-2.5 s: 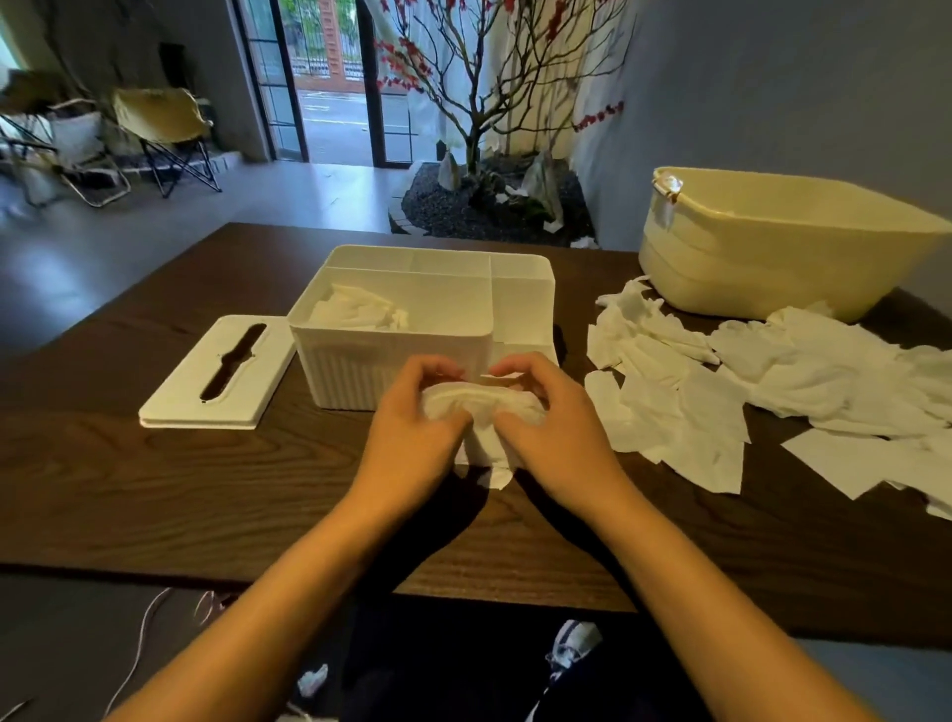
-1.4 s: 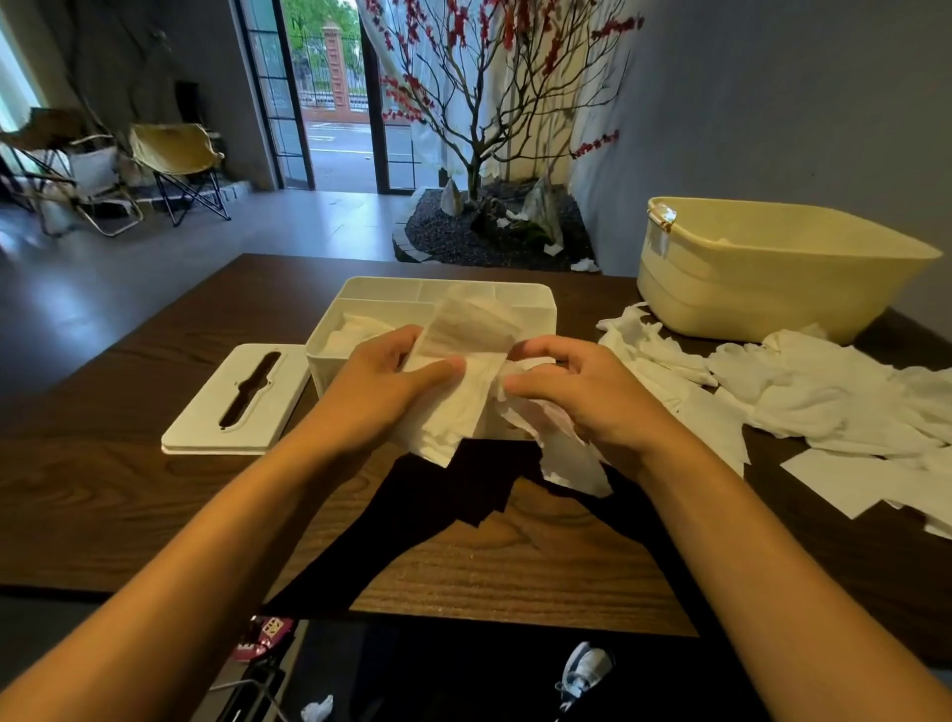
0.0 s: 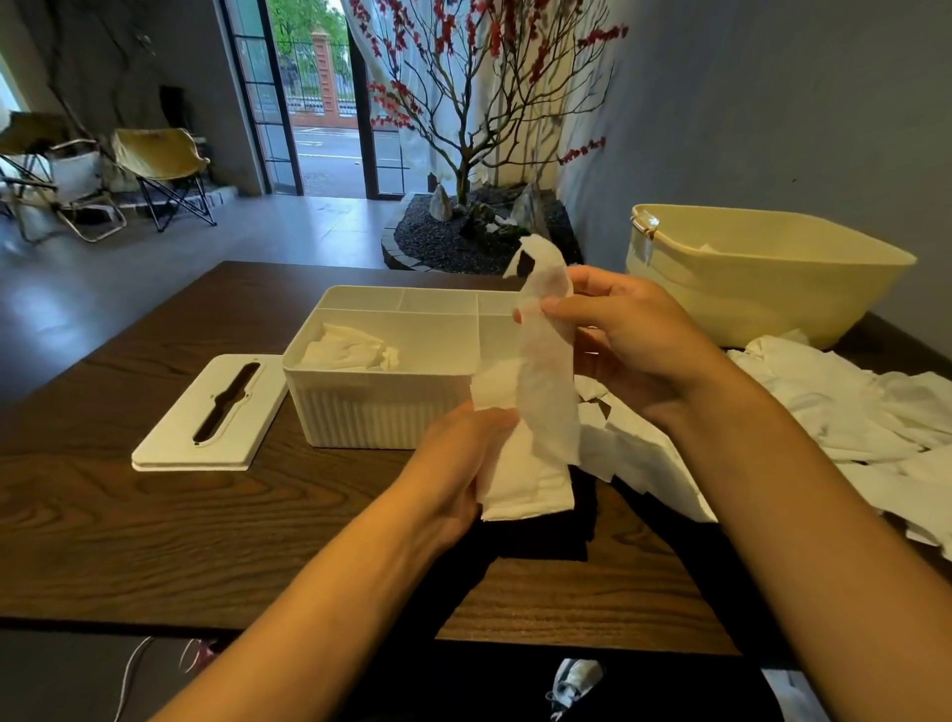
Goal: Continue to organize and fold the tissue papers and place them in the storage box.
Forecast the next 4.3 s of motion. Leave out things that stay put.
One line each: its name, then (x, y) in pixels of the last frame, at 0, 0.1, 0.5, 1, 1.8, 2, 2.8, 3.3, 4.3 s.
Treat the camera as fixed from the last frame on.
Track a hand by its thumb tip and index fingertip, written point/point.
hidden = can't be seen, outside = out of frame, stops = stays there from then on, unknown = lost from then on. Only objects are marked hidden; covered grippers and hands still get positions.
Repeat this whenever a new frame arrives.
folded white tissue stack: (518, 454) (518, 456) (544, 457) (547, 432) (672, 235) (657, 236) (394, 251) (347, 332) (345, 351)
torn white tissue sheet: (546, 345) (546, 348) (572, 392) (569, 384) (695, 235) (664, 260) (708, 253) stops
left hand: (526, 419)/(534, 401) (532, 422)/(540, 400) (541, 427)/(557, 404) (537, 407)/(555, 374) (650, 236)/(654, 215) (668, 252)/(665, 245) (381, 259)/(393, 258) (321, 282)/(324, 300) (321, 303)/(326, 300)
right hand: (540, 305)/(522, 289) (539, 324)/(525, 302) (583, 352)/(552, 323) (612, 354)/(584, 353) (766, 188)/(759, 167) (728, 217)/(699, 196) (414, 249)/(411, 249) (368, 340)/(360, 331) (336, 360)/(329, 341)

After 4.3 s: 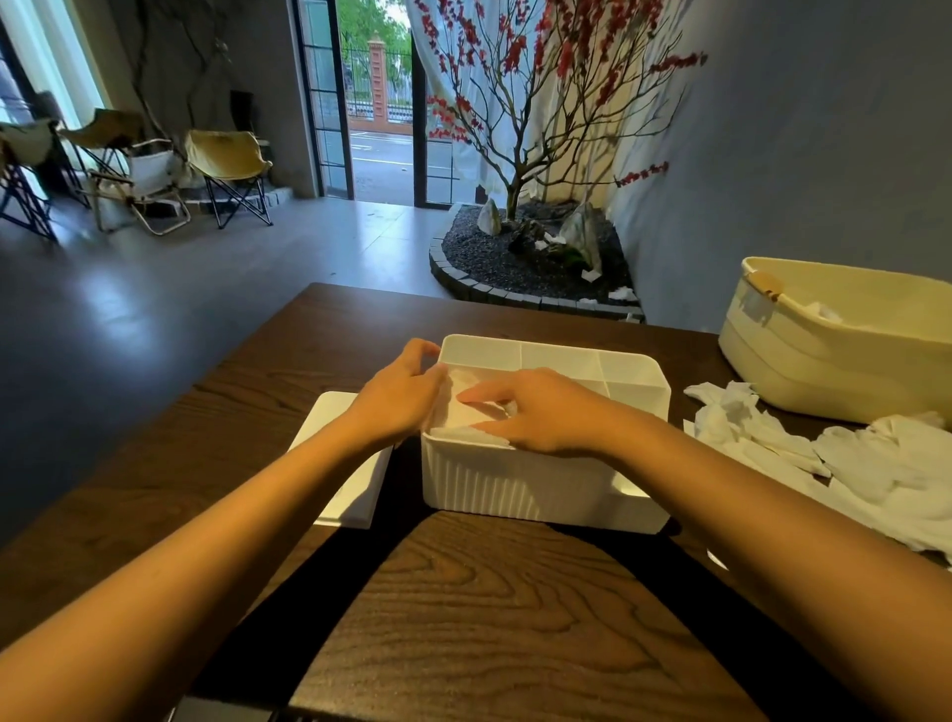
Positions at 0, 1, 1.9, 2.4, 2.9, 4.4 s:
folded white tissue stack: (467, 408) (461, 417) (473, 419) (491, 421) stops
loose bunch of white tissues: (890, 464) (890, 464) (890, 464) (890, 464) (890, 464) (889, 506)
left hand: (444, 356)/(443, 348) (445, 361)/(448, 352) (438, 363)/(434, 347) (694, 402)/(691, 396) (848, 576)/(806, 489) (834, 467)/(816, 446)
right hand: (467, 423)/(452, 397) (469, 441)/(453, 428) (482, 419)/(467, 400) (709, 397)/(690, 393) (816, 516)/(793, 478) (947, 442)/(922, 421)

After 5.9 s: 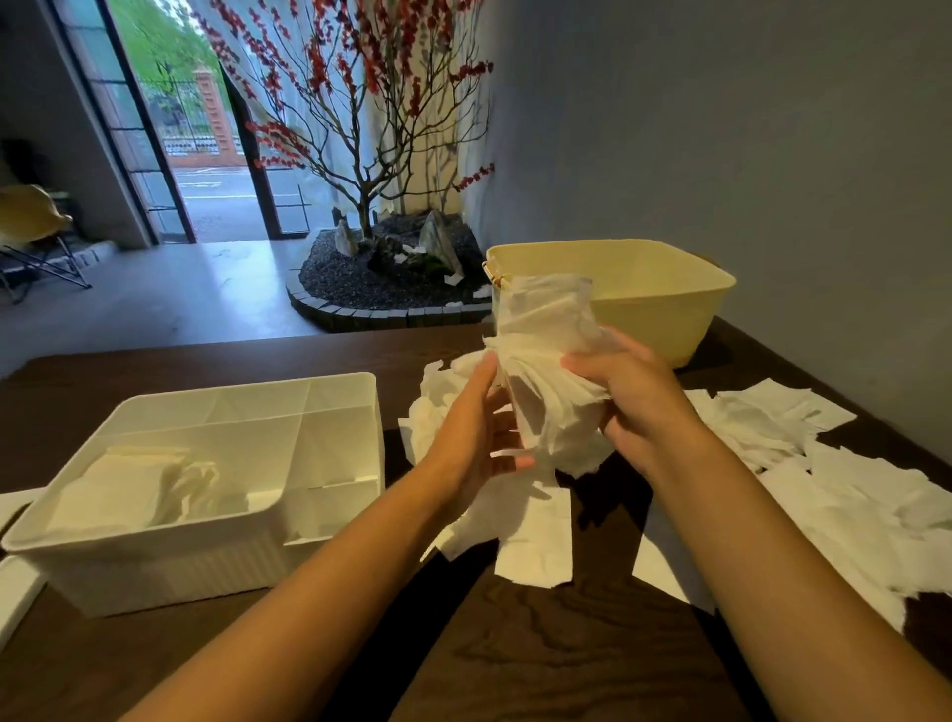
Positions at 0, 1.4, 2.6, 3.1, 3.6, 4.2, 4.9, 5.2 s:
loose bunch of white tissues: (550, 372) (512, 414) (484, 447) (458, 454) (467, 439) (483, 449) (490, 446) (480, 449)
left hand: (497, 352)/(544, 390) (463, 417)/(470, 428) (467, 473)/(456, 425) (437, 449)/(447, 419) (431, 444)/(441, 428) (451, 437)/(460, 417) (440, 437)/(440, 412) (452, 436)/(441, 406)
right hand: (561, 365)/(562, 330) (489, 436)/(510, 357) (490, 430)/(468, 409) (531, 423)/(519, 371) (496, 418)/(489, 398) (510, 420)/(499, 395) (530, 423)/(535, 345) (525, 437)/(500, 353)

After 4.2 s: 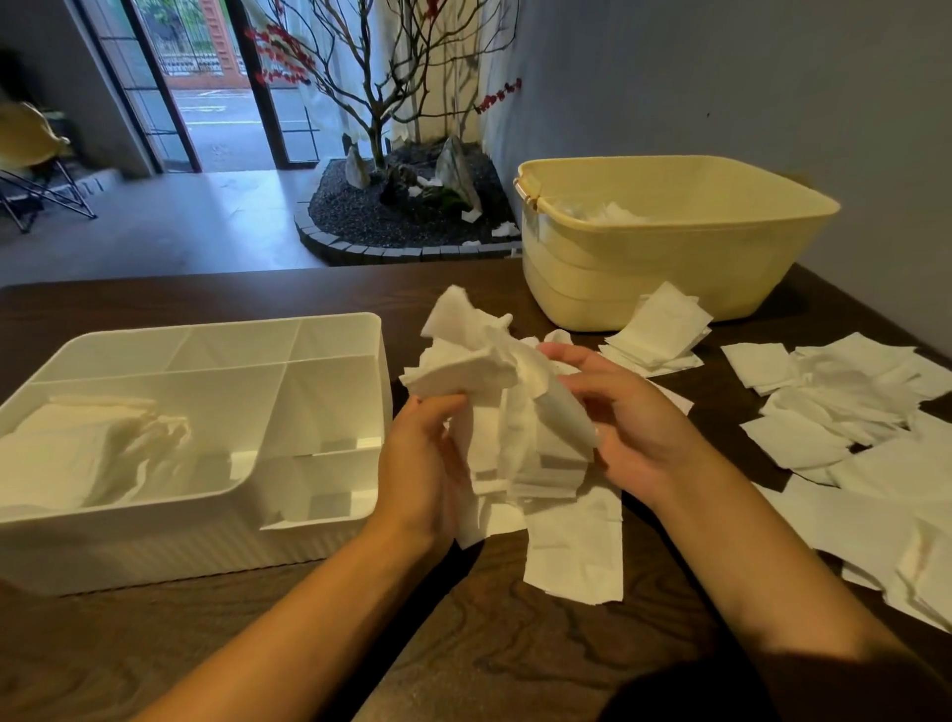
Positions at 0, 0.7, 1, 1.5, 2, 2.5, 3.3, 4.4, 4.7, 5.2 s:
loose bunch of white tissues: (506, 405) (514, 402) (503, 406) (495, 413) (505, 408) (506, 409) (514, 395) (503, 408) (528, 406) (412, 553)
left hand: (473, 395)/(485, 372) (459, 396)/(459, 364) (474, 395)/(461, 356) (488, 385)/(462, 353) (482, 379)/(462, 348) (496, 383)/(468, 345) (495, 391)/(478, 347) (480, 383)/(476, 357) (508, 391)/(506, 367) (370, 604)/(396, 495)
right hand: (547, 377)/(533, 345) (572, 381)/(586, 280) (566, 399)/(543, 289) (541, 418)/(505, 326) (579, 389)/(567, 294) (533, 411)/(540, 305) (530, 404)/(565, 302) (516, 392)/(505, 380) (510, 382)/(515, 352) (449, 561)/(465, 470)

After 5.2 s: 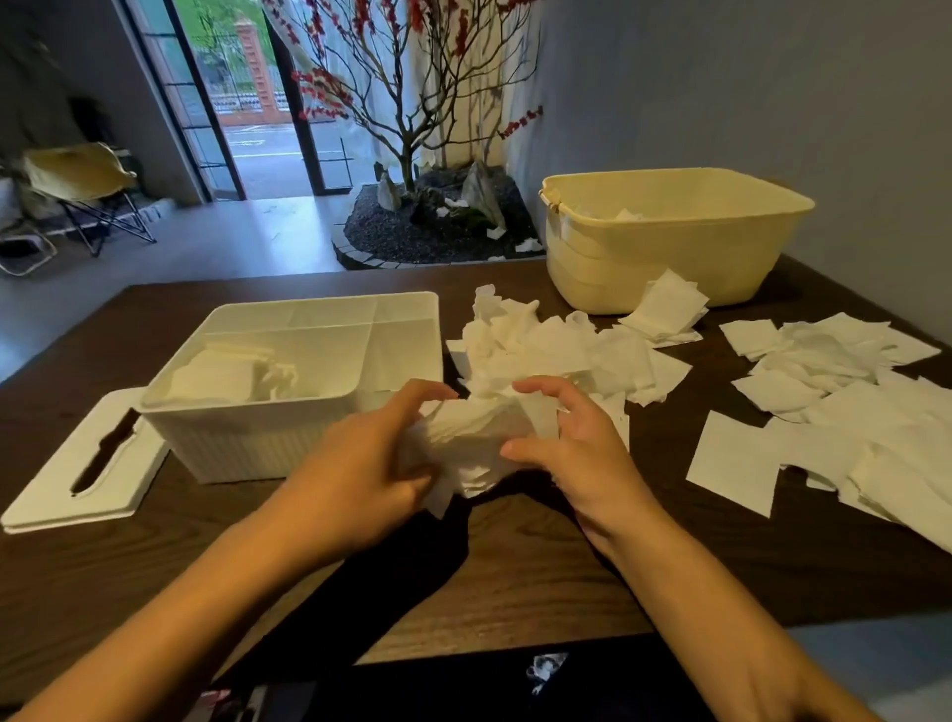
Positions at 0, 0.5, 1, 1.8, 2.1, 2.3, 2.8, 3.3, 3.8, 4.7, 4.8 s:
loose bunch of white tissues: (473, 439) (408, 470) (401, 453) (410, 469) (402, 446) (394, 441) (447, 454) (455, 451) (441, 456) (455, 480) (454, 476)
left hand: (445, 471)/(465, 390) (379, 488)/(392, 441) (384, 469)/(384, 413) (369, 467)/(386, 435) (360, 460)/(378, 432) (354, 472)/(356, 433) (425, 438)/(427, 427) (453, 462)/(455, 421) (407, 452)/(406, 431) (429, 478)/(424, 435) (420, 479)/(420, 442)
right hand: (498, 452)/(509, 388) (431, 485)/(417, 424) (424, 466)/(412, 417) (394, 409)/(383, 412) (468, 356)/(453, 355) (481, 392)/(471, 387) (475, 398)/(454, 408) (467, 466)/(447, 409) (474, 467)/(449, 418) (514, 473)/(468, 431) (519, 471)/(476, 430)

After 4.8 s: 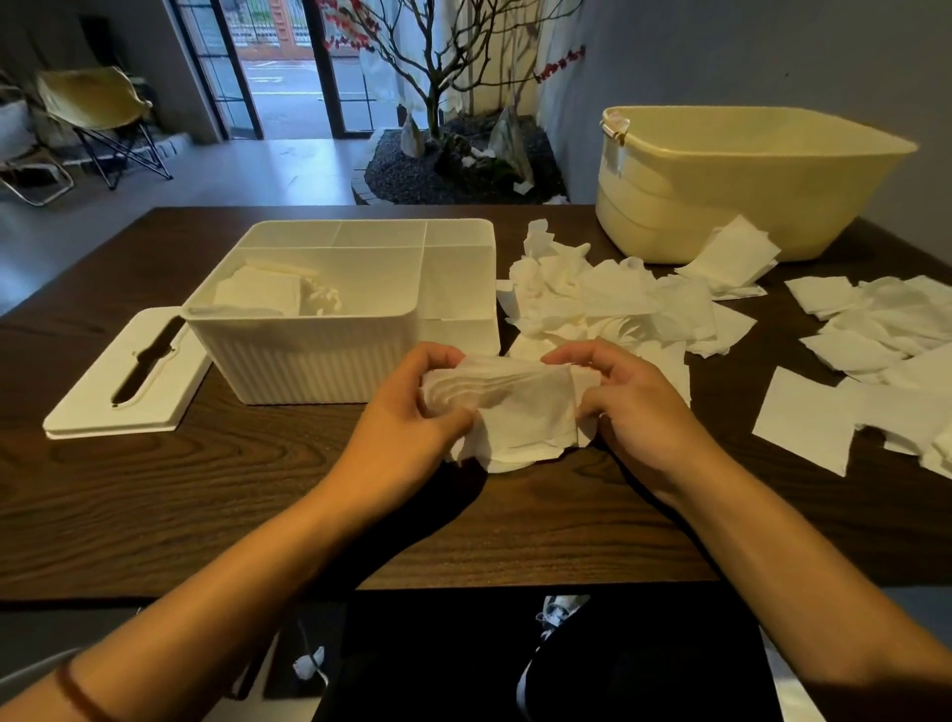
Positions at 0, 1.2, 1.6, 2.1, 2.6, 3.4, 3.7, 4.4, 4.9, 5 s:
loose bunch of white tissues: (510, 411) (498, 415) (512, 418) (522, 424) (518, 423) (540, 427) (551, 428) (514, 434) (543, 435) (550, 430)
left hand: (475, 412)/(478, 372) (460, 347)/(469, 384) (493, 367)/(496, 385) (510, 371)/(511, 377) (511, 383)/(515, 381) (519, 450)/(515, 422) (570, 391)/(536, 387) (486, 353)/(477, 333) (517, 426)/(525, 390) (533, 456)/(537, 413)
right hand: (576, 411)/(536, 365) (544, 418)/(519, 384) (544, 409)/(533, 412) (539, 405)/(521, 403) (547, 410)/(533, 408) (565, 423)/(528, 367) (537, 396)/(558, 363) (545, 410)/(536, 409) (542, 415)/(539, 366) (562, 385)/(549, 352)

